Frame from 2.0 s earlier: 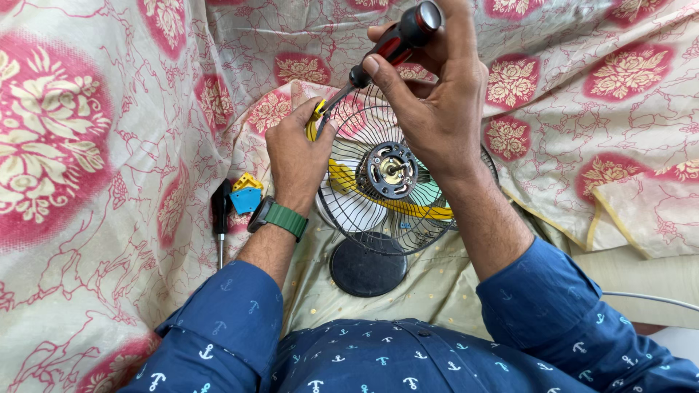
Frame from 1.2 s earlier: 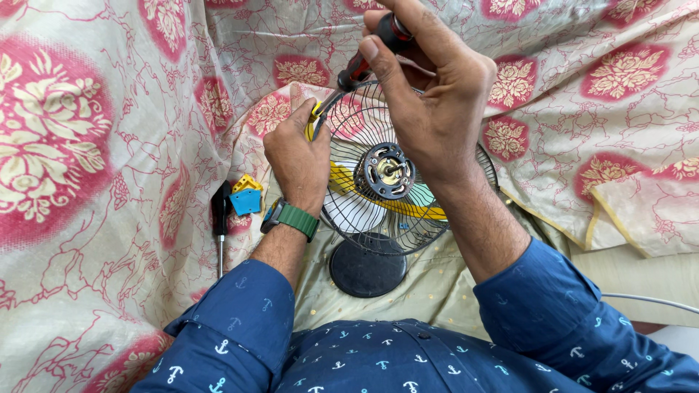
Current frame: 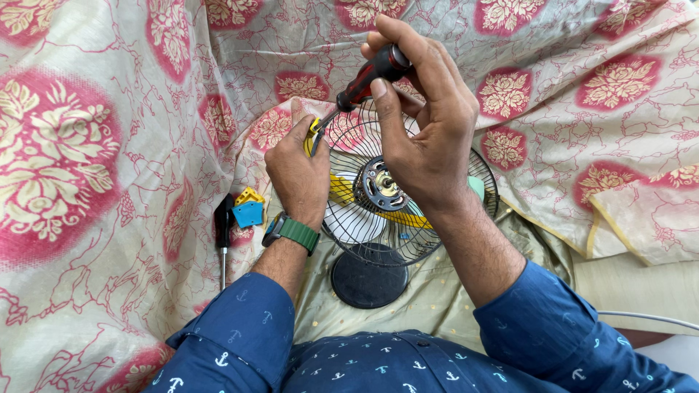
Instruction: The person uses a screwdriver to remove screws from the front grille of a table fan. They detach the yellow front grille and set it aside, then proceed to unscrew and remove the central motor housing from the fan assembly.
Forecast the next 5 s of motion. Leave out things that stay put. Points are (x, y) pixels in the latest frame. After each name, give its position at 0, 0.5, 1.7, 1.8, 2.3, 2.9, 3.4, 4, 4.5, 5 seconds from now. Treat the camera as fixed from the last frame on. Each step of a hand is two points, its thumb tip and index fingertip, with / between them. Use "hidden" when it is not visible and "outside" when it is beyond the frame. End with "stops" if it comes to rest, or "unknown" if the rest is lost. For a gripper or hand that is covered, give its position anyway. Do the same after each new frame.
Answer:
right hand: (375, 78)/(387, 18) (380, 71)/(395, 21) (379, 71)/(398, 22) (380, 73)/(393, 23) (374, 74)/(395, 13) (355, 84)/(373, 21) (376, 73)/(398, 13) (382, 69)/(403, 12) (372, 73)/(392, 18) (382, 69)/(405, 16)

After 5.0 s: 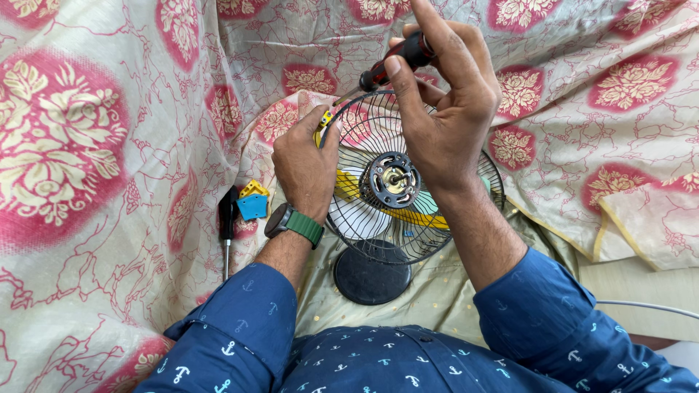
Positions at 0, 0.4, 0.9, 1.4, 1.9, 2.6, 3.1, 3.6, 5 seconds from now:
right hand: (393, 58)/(418, 6) (392, 61)/(413, 12) (390, 58)/(409, 11) (375, 57)/(400, 10) (379, 50)/outside (372, 42)/outside (370, 40)/outside (382, 49)/outside (390, 48)/(404, 2)

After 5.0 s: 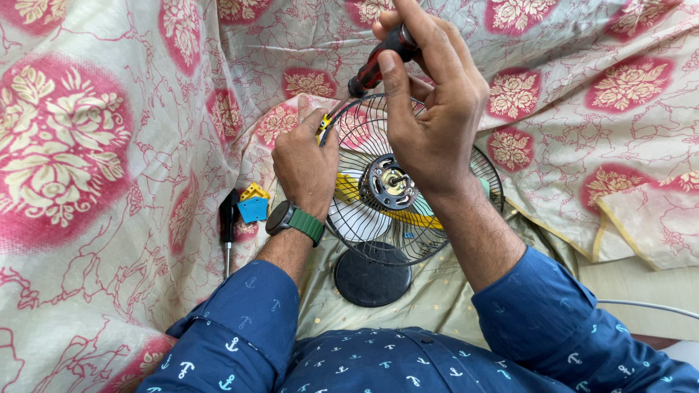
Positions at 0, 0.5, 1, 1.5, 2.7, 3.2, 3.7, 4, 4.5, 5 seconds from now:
right hand: (387, 50)/(400, 4) (389, 43)/outside (385, 52)/(405, 1) (372, 55)/outside (398, 44)/outside (400, 51)/outside (396, 49)/outside (390, 47)/outside (392, 48)/outside (388, 55)/(399, 6)

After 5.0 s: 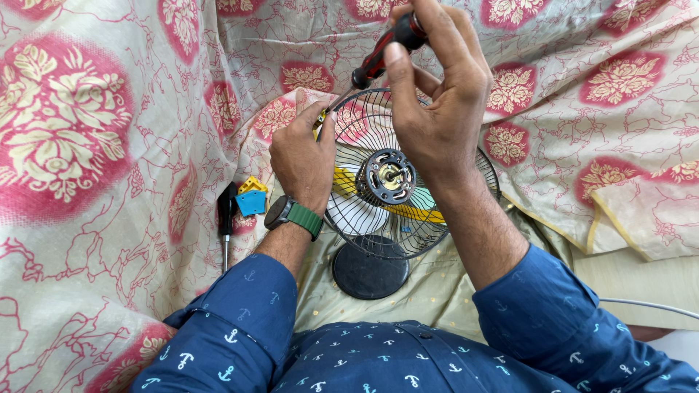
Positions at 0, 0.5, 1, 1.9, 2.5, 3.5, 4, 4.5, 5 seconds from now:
red and black screwdriver: (377, 59) (382, 63) (387, 73) (391, 77) (388, 81) (393, 75) (475, 73) (386, 132) (354, 100)
right hand: (392, 46)/outside (395, 48)/outside (386, 56)/(411, 19) (378, 65)/(408, 38) (375, 58)/(401, 39) (391, 58)/(430, 16) (457, 65)/(493, 30) (359, 139)/(368, 135) (327, 102)/(348, 107)

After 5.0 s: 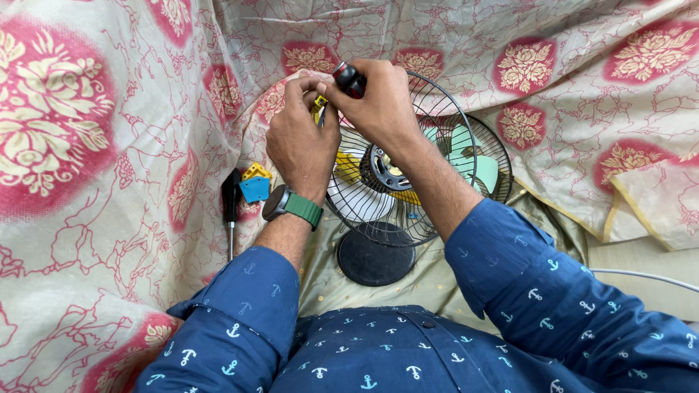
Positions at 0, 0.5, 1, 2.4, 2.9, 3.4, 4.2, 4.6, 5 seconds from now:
red and black screwdriver: (352, 83) (340, 85) (344, 81) (351, 85) (350, 83) (344, 87) (334, 90) (403, 58) (406, 55)
right hand: (324, 85)/(346, 91) (330, 92)/(339, 83) (328, 87)/(342, 85) (332, 93)/(341, 80) (332, 93)/(336, 80) (321, 97)/(340, 88) (328, 102)/(334, 86) (374, 32)/(378, 58) (417, 13)/(409, 31)

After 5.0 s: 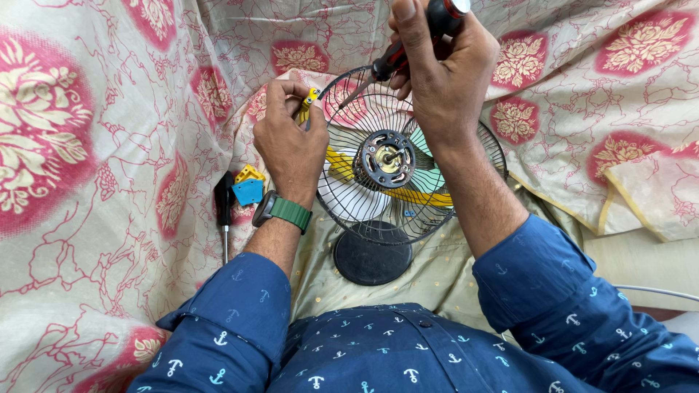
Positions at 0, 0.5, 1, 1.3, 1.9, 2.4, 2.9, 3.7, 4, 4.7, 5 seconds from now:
red and black screwdriver: (398, 55) (373, 51) (366, 53) (363, 50) (359, 39) (358, 34) (364, 51) (367, 49) (367, 43) (397, 65) (386, 60)
right hand: (408, 12)/(401, 30) (377, 20)/(376, 28) (363, 23)/(369, 29) (348, 35)/(360, 9) (363, 20)/outside (378, 4)/outside (374, 17)/outside (350, 23)/(391, 2) (372, 25)/outside (404, 19)/(416, 25) (381, 60)/(390, 15)

